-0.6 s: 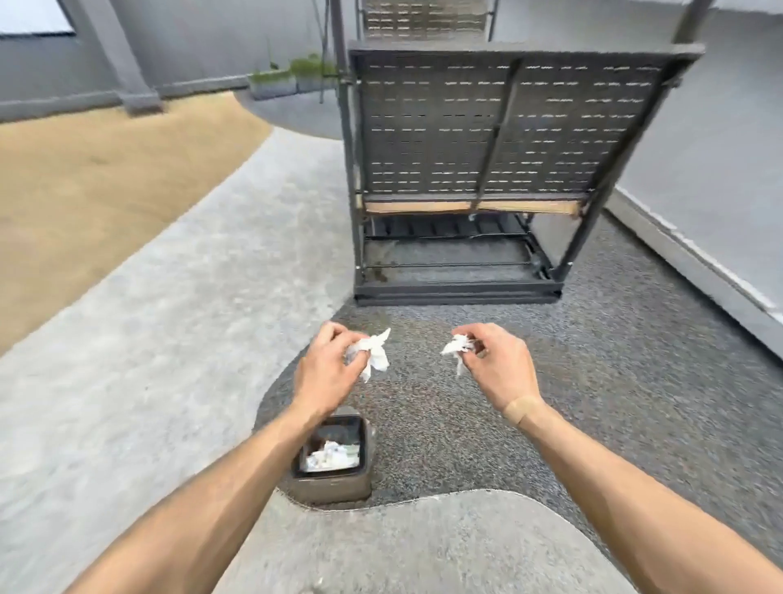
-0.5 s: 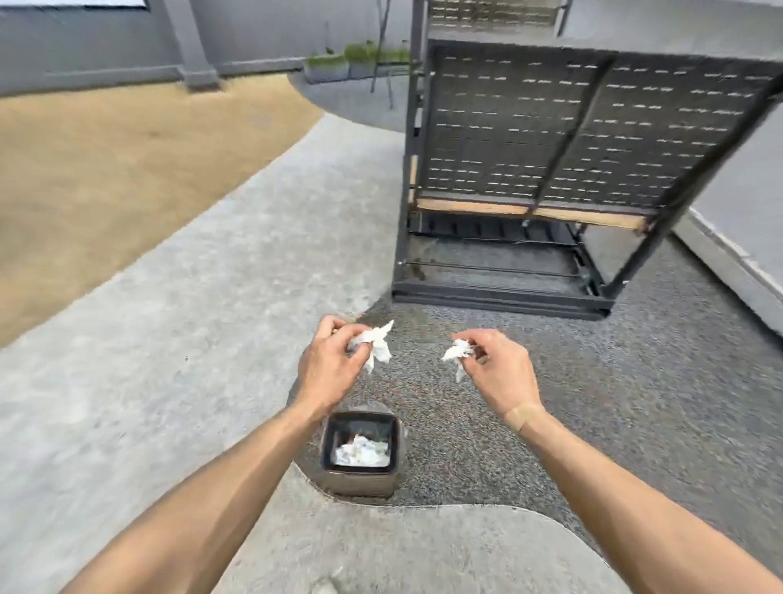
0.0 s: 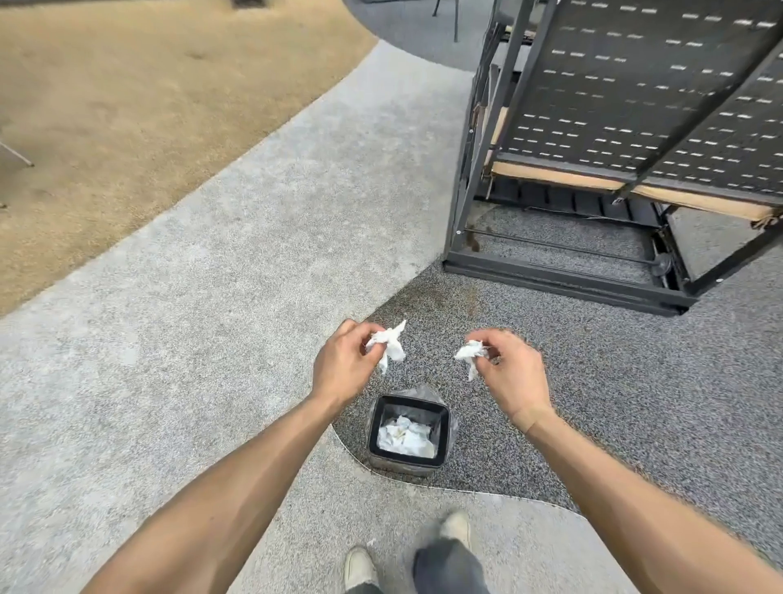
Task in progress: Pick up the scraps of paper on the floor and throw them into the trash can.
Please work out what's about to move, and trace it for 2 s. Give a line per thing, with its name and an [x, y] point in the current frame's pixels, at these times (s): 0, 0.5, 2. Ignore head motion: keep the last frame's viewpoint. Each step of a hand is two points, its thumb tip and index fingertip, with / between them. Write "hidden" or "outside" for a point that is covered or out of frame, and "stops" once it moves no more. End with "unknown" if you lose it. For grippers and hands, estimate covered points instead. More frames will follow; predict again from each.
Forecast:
crumpled white paper scrap: [389, 343] [415, 333] [399, 421]
small crumpled white paper scrap: [471, 354] [478, 336] [416, 425]
left hand: [381, 341]/[382, 327] [409, 332]/[408, 320] [399, 420]/[391, 418]
right hand: [476, 356]/[468, 335] [486, 339]/[476, 322] [419, 430]/[419, 416]

